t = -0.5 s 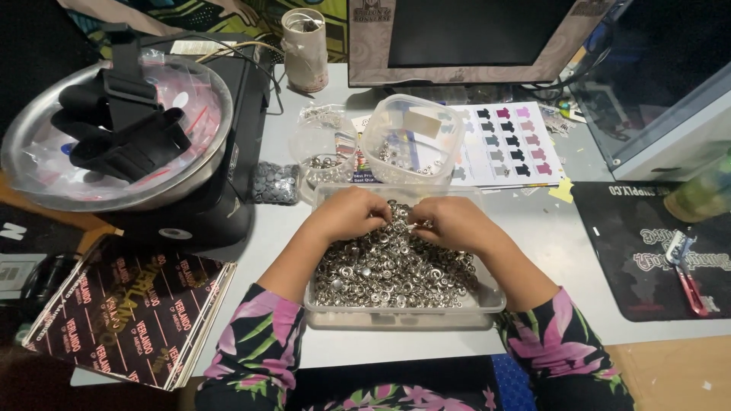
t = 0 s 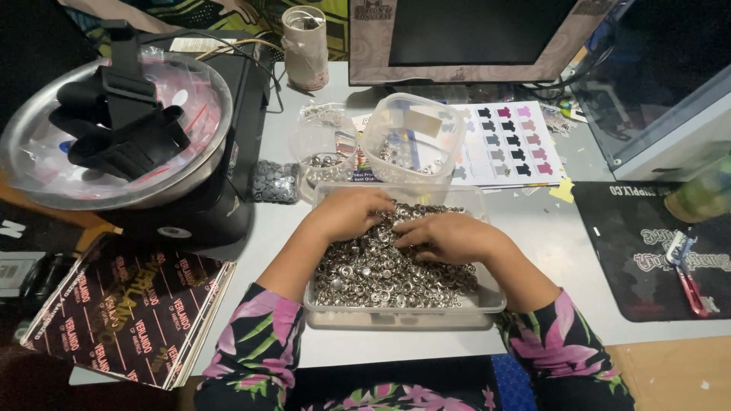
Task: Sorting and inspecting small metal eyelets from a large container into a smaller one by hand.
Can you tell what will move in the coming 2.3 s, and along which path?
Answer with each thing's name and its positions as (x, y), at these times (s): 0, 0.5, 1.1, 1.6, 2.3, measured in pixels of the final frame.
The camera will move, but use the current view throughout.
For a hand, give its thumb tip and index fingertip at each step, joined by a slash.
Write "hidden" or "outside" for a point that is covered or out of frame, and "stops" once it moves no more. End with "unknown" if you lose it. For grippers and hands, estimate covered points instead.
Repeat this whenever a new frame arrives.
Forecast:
small silver metal eyelet: hidden hidden hidden (376, 232) (339, 156)
left hand: (379, 219)/(396, 213) (382, 234)/(396, 228) (381, 227)/(390, 225) (382, 234)/(385, 231) (338, 154)/(341, 152)

